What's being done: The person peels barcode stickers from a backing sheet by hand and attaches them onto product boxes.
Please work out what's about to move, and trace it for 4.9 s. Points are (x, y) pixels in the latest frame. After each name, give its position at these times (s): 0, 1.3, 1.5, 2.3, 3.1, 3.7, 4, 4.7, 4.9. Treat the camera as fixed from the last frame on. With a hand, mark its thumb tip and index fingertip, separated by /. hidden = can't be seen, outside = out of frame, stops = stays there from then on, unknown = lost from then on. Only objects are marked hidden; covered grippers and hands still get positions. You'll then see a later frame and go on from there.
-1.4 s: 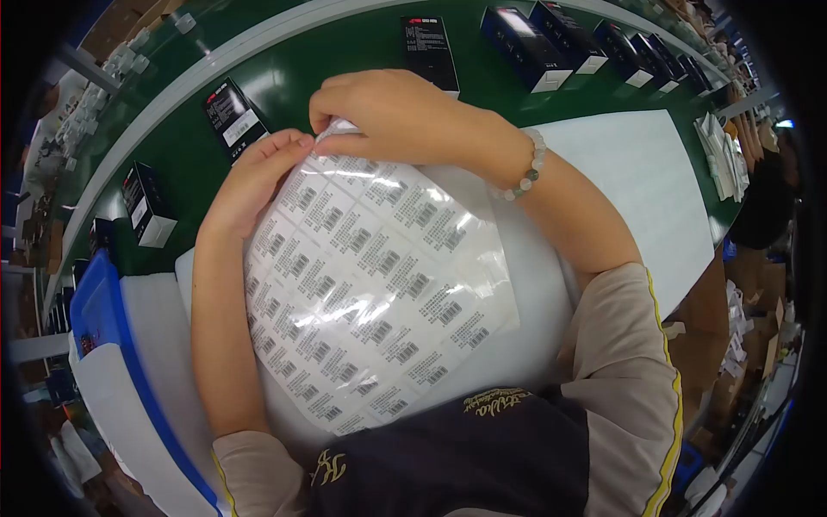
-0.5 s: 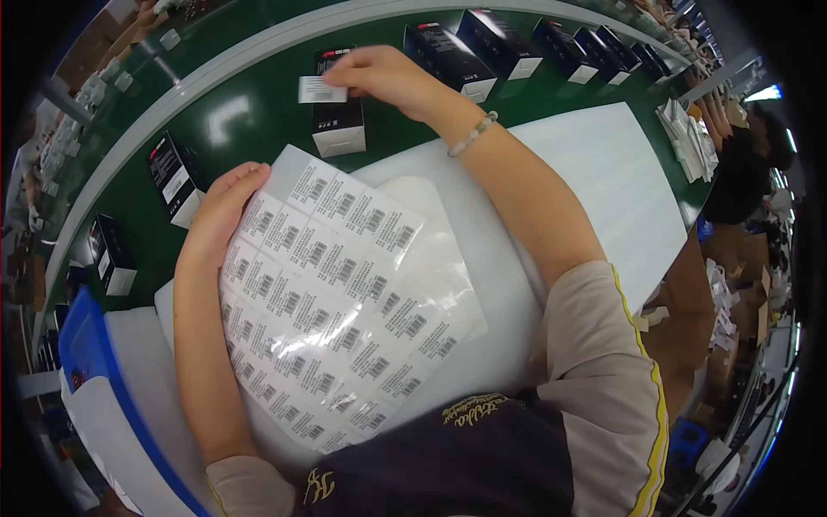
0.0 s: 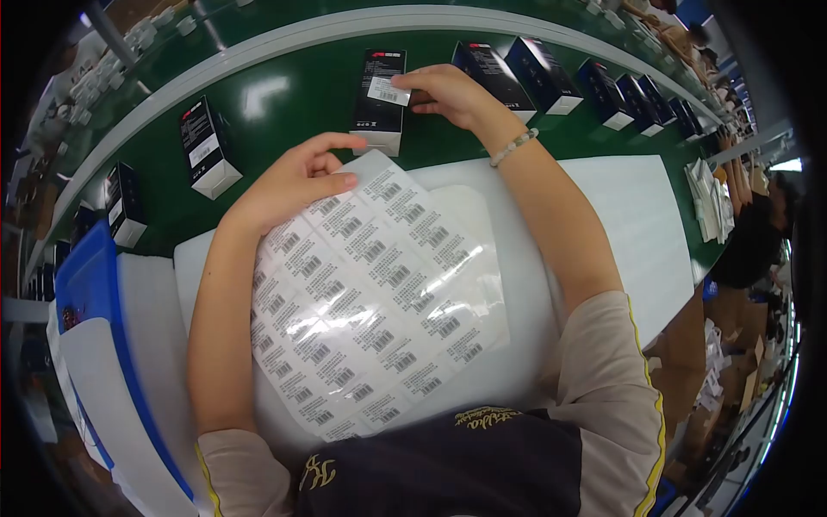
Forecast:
barcode sticker backing sheet: (362, 265) (372, 242) (366, 250) (372, 265) (368, 241) (372, 256) (377, 254) (369, 227) (377, 227)
white barcode sticker: (389, 90) (209, 178) stops
white barcode sticker: hidden (366, 156) (423, 61) (409, 96) (343, 118) stops
white barcode sticker: hidden hidden hidden hidden (388, 158) (444, 75) (427, 80) (393, 95) (393, 95)
white barcode sticker: hidden hidden hidden hidden hidden (431, 184) (441, 185) (413, 149) (420, 138)
white barcode sticker: hidden hidden hidden hidden hidden (460, 194) (469, 197) (443, 158) (449, 150)
left hand: (349, 177)/(355, 161) (333, 159)/(340, 170) (338, 159)/(343, 176) (362, 177)/(356, 186) (331, 155)/(335, 176) (346, 160)/(348, 180) (356, 158)/(354, 180) (335, 150)/(337, 165) (339, 149)/(338, 169)
right hand: (393, 82)/(392, 89) (376, 145)/(380, 140) (436, 54)/(434, 57) (409, 100)/(419, 72) (400, 155)/(390, 143) (458, 66)/(453, 65) (434, 79)/(440, 66) (418, 144)/(413, 131) (424, 135)/(416, 125)

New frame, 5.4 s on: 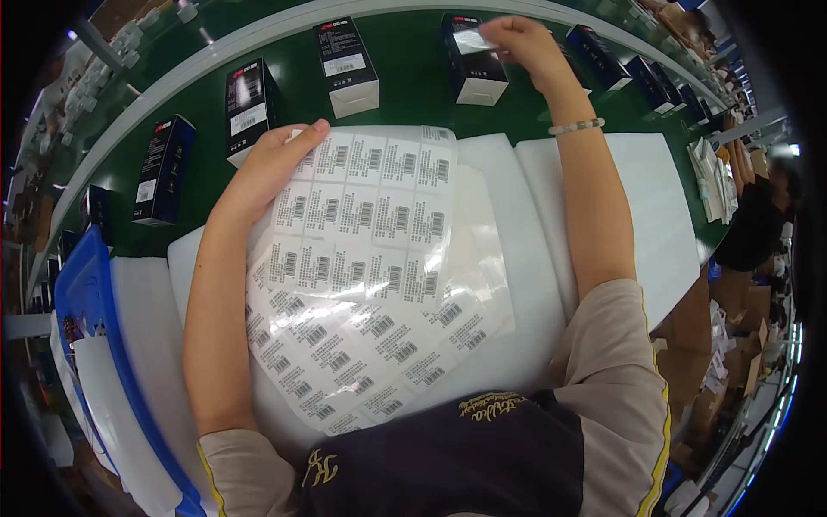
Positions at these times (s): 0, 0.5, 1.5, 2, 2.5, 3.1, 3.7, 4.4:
barcode sticker backing sheet: (362, 211) (379, 206) (367, 197) (367, 193) (372, 192) (394, 190) stops
white barcode sticker: (473, 40) (472, 55) (228, 135) stops
white barcode sticker: (437, 134) (459, 131) (438, 120) (429, 95) (434, 98) (473, 39) (444, 45) (408, 60)
left hand: (325, 128)/(325, 151) (342, 121)/(342, 144) (322, 116)/(327, 135) (316, 120)/(321, 139) (322, 116)/(326, 134) (335, 127)/(339, 148) (336, 129)/(344, 155) (343, 137)/(343, 149)
right hand: (485, 33)/(485, 35) (477, 56)/(483, 53) (424, 119)/(416, 106) (429, 85)/(421, 76) (435, 83)/(426, 78) (486, 39)/(480, 36) (459, 39)/(457, 38) (402, 84)/(404, 56)

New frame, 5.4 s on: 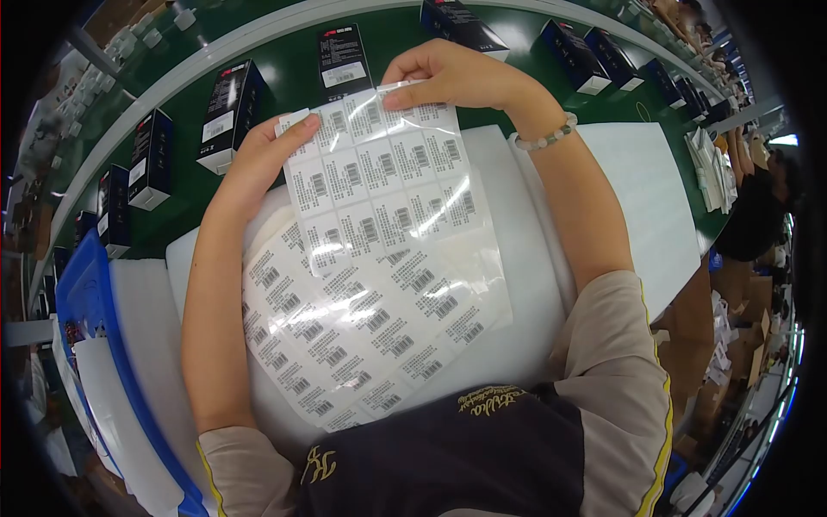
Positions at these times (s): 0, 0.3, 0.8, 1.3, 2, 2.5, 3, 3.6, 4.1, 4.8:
barcode sticker backing sheet: (377, 168) (375, 165) (372, 166) (374, 164) (373, 154) (381, 149) (371, 182) (358, 180) stops
white barcode sticker: (398, 109) (397, 103) (388, 104) (391, 102) (379, 90) outside (356, 44) (279, 66) (236, 74) (236, 74)
white barcode sticker: hidden hidden hidden hidden (416, 87) (379, 11) outside (334, 19) (396, 19) (432, 34)
left hand: (318, 123)/(316, 131) (315, 120)/(317, 130) (313, 120)/(319, 130) (313, 119)/(317, 132) (306, 113)/(314, 134) (306, 108)/(314, 129) (316, 132)/(322, 144) (311, 134)/(320, 150) (305, 133)/(312, 148) (308, 127)/(307, 148)
right hand: (393, 114)/(389, 100) (387, 110)/(389, 100) (393, 110)/(393, 99) (393, 109)/(391, 98) (389, 90)/(390, 83) (416, 3)/outside (404, 26)/outside (322, 41)/(353, 16) (417, 22)/(420, 17) (460, 17)/(447, 35)

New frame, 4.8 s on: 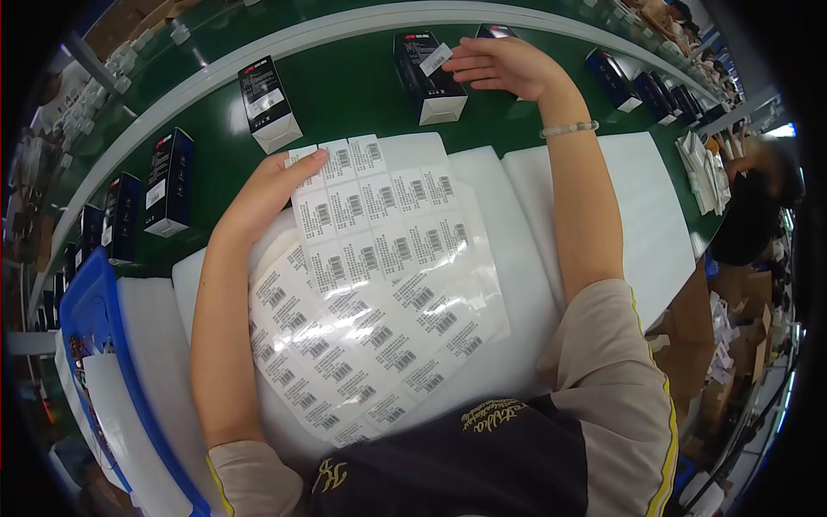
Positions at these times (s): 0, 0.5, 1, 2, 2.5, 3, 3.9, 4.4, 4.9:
white barcode sticker: (435, 59) (398, 73) (378, 85) (150, 196) stops
white barcode sticker: (367, 155) (369, 155) (370, 155) (368, 164) (362, 125) (460, 56) (376, 65) (351, 75) (236, 126)
white barcode sticker: (337, 162) (337, 161) (337, 161) (337, 166) (312, 97) (478, 15) (402, 28) (373, 17) (433, 13)
left hand: (324, 157)/(324, 176) (324, 152)/(330, 168) (328, 158)/(333, 172) (318, 148)/(324, 168) (314, 152)/(322, 173) (315, 150)/(319, 170) stops
right hand: (462, 41)/(450, 58) (431, 56)/(429, 74) (402, 80)/(417, 49) (360, 145)/(355, 143) (365, 102)/(340, 87) (471, 50)/(482, 25) (401, 51)/(413, 30) (368, 81)/(380, 29) (415, 57)/(435, 21)

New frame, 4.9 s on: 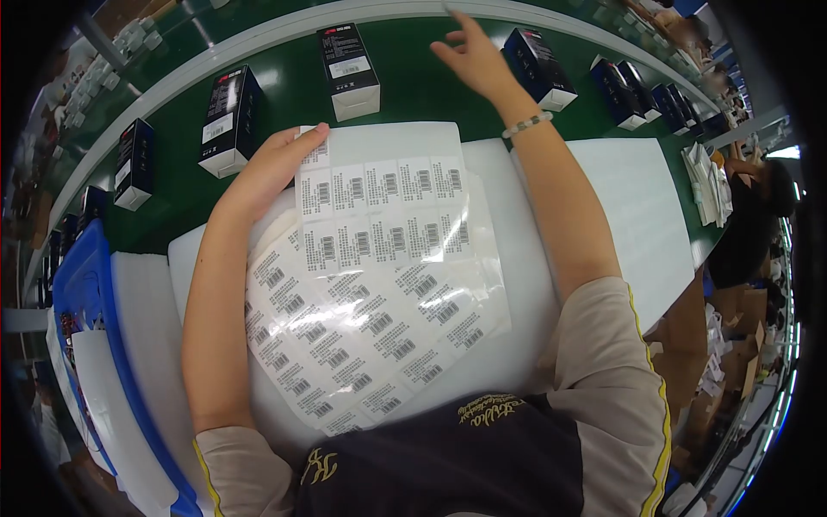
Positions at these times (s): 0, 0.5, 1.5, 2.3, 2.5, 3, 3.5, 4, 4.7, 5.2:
barcode sticker backing sheet: (380, 196) (380, 196) (380, 198) (384, 198) (384, 196) (359, 199) (394, 233) (393, 229) (423, 170) (418, 171)
white barcode sticker: (450, 8) (536, 26) (477, 42) (437, 63) (428, 65) (408, 66) (366, 71) stops
white barcode sticker: (314, 150) (314, 150) (326, 147) (326, 146) (328, 145) (311, 116) (352, 136) (373, 122) (462, 67) (511, 36)
black product box: (539, 69) (516, 65) (363, 71) stops
left hand: (324, 127)/(325, 149) (326, 128)/(326, 152) (327, 132)/(326, 153) (327, 131)/(325, 151) (327, 125)/(326, 144) (311, 117)/(323, 141) (348, 130)/(341, 166) (359, 125)/(349, 160) (374, 125)/(370, 148) (372, 132)/(369, 150)
right hand: (429, 49)/(451, 16) (507, 66)/(540, 36) (490, 45)/(487, 50) (442, 65)/(455, 58) (429, 63)/(452, 35) (356, 102)/(362, 115) (345, 119)/(349, 133) (364, 112)/(365, 123) (467, 57)/(460, 65) (526, 37)/(522, 38)

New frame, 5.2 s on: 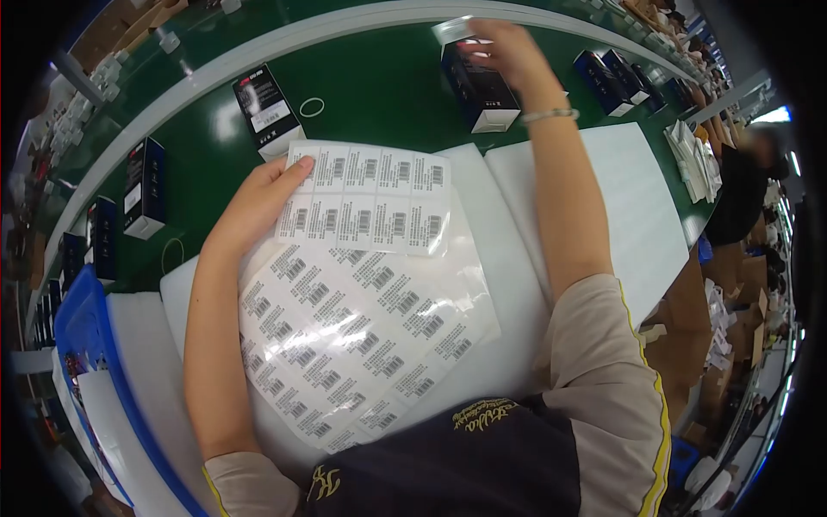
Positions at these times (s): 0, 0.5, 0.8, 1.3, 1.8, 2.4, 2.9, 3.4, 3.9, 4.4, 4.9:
barcode sticker backing sheet: (364, 194) (379, 191) (389, 187) (388, 190) (385, 188) (368, 161) (370, 155) (364, 151) (370, 163) (323, 177) (323, 178)
white barcode sticker: (452, 30) (488, 26) (475, 21) (452, 59) (425, 67) (392, 74) stops
white barcode sticker: hidden hidden hidden hidden hidden (401, 141) (398, 120) (392, 107) (425, 60) (380, 76) (349, 94)
black product box: (479, 88) (466, 86) (440, 68) (430, 72) stops
left hand: (309, 162)/(313, 178) (324, 161)/(325, 179) (332, 159)/(331, 176) (336, 160)/(332, 175) (335, 159)/(332, 173) (303, 122)/(313, 138) (295, 125)/(307, 134) (297, 126)/(308, 136) (306, 131)/(318, 141) (258, 156)/(273, 162) (257, 154)/(272, 160)
right hand: (474, 28)/(472, 29) (455, 76)/(483, 23) (446, 62)/(472, 24) (456, 48)/(448, 55) (420, 57)/(439, 31) (397, 135)/(395, 127) (392, 117)/(386, 110) (397, 93)/(395, 87) (440, 49)/(430, 57) (394, 70)/(390, 80) (372, 69)/(387, 57)

